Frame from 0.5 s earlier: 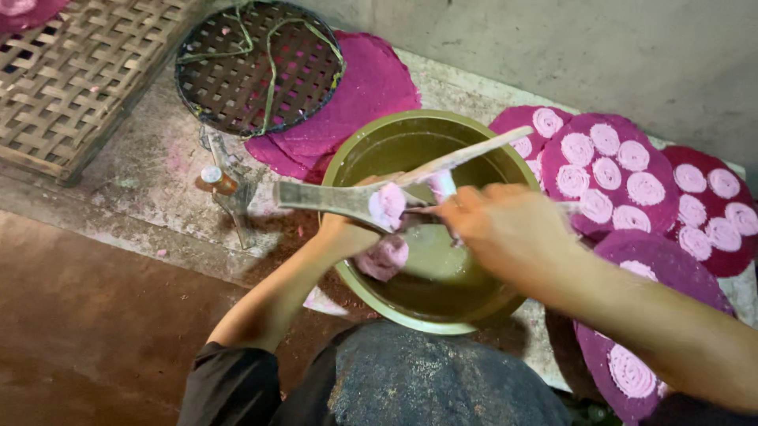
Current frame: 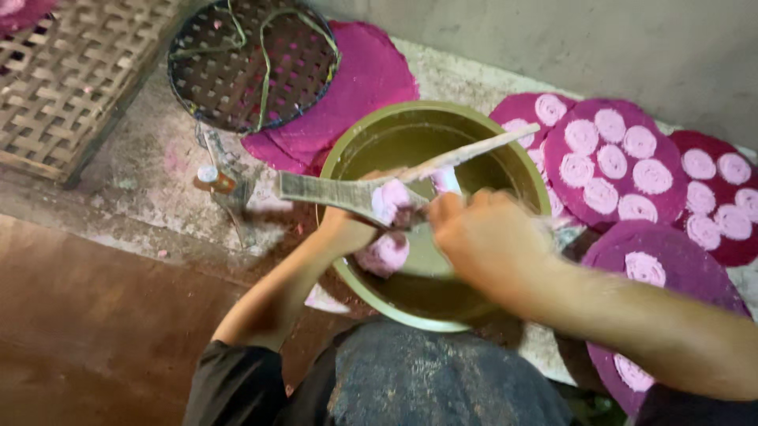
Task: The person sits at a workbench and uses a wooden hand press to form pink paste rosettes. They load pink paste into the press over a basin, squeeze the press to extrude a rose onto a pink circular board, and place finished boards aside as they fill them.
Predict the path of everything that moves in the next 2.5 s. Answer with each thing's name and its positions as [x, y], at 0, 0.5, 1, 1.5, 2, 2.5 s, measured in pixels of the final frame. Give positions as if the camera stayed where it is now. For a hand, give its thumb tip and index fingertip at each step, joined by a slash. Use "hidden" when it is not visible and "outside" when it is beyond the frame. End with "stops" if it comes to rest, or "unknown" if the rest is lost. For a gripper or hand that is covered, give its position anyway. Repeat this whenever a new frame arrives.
wooden hand press: [381, 195] [371, 199] [350, 174] [369, 156] [355, 168] [379, 184]
thin metal scraper knife: [424, 211] [454, 190] [460, 195] [419, 225] [398, 263] [420, 267]
left hand: [401, 215]/[407, 178] [386, 197]/[388, 155] [374, 189]/[367, 165] [368, 167]/[349, 122] [358, 203]/[361, 196] [378, 224]/[382, 216]
right hand: [463, 233]/[466, 222] [518, 214]/[499, 203] [480, 222]/[480, 206] [425, 244]/[419, 218] [441, 224]/[444, 202] [405, 219]/[392, 213]

